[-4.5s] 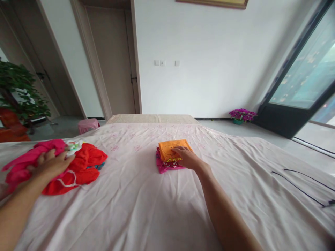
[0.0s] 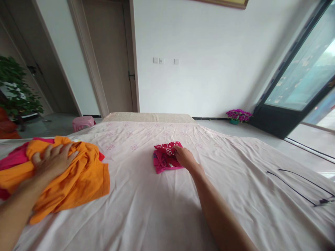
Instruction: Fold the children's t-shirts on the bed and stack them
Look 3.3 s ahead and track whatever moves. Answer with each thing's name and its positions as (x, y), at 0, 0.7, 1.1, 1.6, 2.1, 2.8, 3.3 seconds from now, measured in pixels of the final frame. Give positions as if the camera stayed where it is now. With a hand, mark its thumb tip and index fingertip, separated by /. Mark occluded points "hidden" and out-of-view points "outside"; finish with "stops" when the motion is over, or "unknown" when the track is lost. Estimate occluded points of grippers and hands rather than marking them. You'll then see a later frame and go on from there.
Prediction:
orange t-shirt: (65, 178) (53, 173) stops
dark red t-shirt with white lettering: (169, 153) (159, 165) (133, 171) (136, 178) (140, 164) (142, 170) (62, 150)
pink t-shirt with blue print: (162, 167) (162, 167) (162, 167) (162, 167) (162, 167) (162, 167) (168, 159)
left hand: (80, 149)/(74, 147) (145, 147)/(148, 146) (135, 155)/(136, 157) (144, 157)/(147, 150) (116, 141)/(116, 136) (125, 162)/(125, 160) (67, 136)/(60, 133)
right hand: (176, 152)/(171, 150) (173, 136)/(171, 141) (161, 155)/(159, 154) (157, 153)/(157, 156) (175, 143)/(177, 142) (179, 153)/(174, 152) (179, 156)/(173, 149)

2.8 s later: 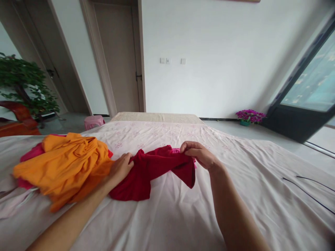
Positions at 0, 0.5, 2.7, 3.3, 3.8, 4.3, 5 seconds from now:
dark red t-shirt with white lettering: (149, 169) (77, 147) (63, 161) stops
pink t-shirt with blue print: (181, 152) (176, 160) (153, 162) (133, 141) (86, 143) (80, 142) (80, 142)
left hand: (132, 161)/(133, 158) (81, 134)/(75, 131) unknown
right hand: (186, 154)/(181, 153) (185, 157)/(180, 150) (192, 147)/(189, 139) (198, 135)/(197, 133) (181, 156)/(182, 151) (180, 157)/(182, 151) (215, 169)/(219, 162)

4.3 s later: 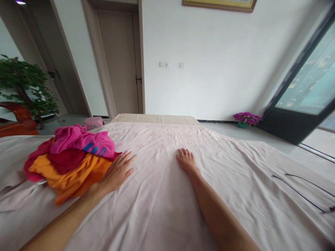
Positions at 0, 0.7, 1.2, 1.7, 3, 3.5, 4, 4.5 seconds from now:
pink t-shirt with blue print: (83, 142) (83, 142) (83, 142) (83, 142) (83, 142) (83, 142) (117, 150) (153, 157)
left hand: (129, 166)/(133, 156) (107, 174)/(115, 171) (106, 177)/(114, 173) (111, 169)/(116, 162) (94, 173)/(106, 167) unknown
right hand: (178, 156)/(180, 150) (210, 167)/(214, 161) (214, 172)/(219, 166) (215, 172)/(219, 167) (215, 172)/(219, 166) (215, 175)/(217, 167) stops

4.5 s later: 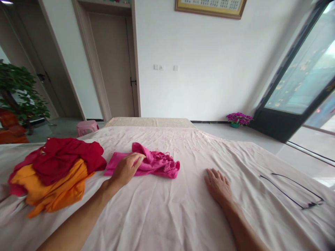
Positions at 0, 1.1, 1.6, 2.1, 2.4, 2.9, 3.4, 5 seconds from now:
pink t-shirt with blue print: (147, 163) (143, 164) (147, 162) (151, 145) (149, 143) (152, 161) (155, 157) (157, 121)
left hand: (141, 159)/(145, 157) (116, 165)/(119, 166) (121, 157)/(120, 155) (113, 135)/(109, 133) (88, 118)/(77, 116) (123, 138)/(124, 137) (123, 175)/(125, 172) (100, 117)/(100, 113)
right hand: (208, 178)/(208, 171) (146, 159)/(151, 156) (175, 134)/(172, 132) (200, 114)/(202, 112) (223, 102)/(223, 98) (192, 129)/(192, 126) (181, 182)/(181, 175) (215, 101)/(212, 106)

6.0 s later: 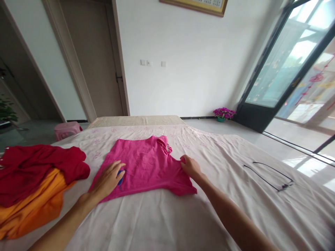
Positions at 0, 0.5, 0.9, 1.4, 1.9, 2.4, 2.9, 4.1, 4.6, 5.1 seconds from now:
left hand: (122, 172)/(125, 166) (124, 179)/(125, 168) (125, 178)/(125, 167) (124, 178)/(125, 167) (124, 178)/(126, 168) (124, 178)/(126, 167) (124, 178)/(126, 167) (137, 148)/(135, 144) (126, 154)/(124, 148) (137, 174)/(140, 168)
right hand: (184, 164)/(182, 160) (183, 162)/(179, 157) (161, 144)/(163, 139) (184, 140)/(182, 139) (166, 138)/(166, 137) (164, 142)/(164, 136) (169, 133)/(168, 132) (153, 156)/(155, 148) (156, 158)/(159, 150) (193, 166)/(193, 160)

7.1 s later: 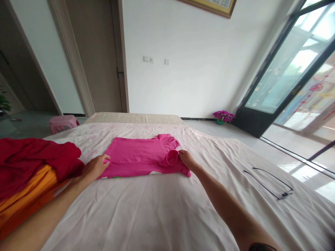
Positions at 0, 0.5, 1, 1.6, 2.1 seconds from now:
left hand: (109, 161)/(109, 159) (108, 163)/(111, 159) (124, 163)/(126, 159) (157, 153)/(156, 155) (130, 161)/(127, 159)
right hand: (179, 155)/(177, 158) (173, 145)/(172, 149) (180, 149)/(180, 148) (182, 164)/(185, 161) (173, 156)/(170, 152)

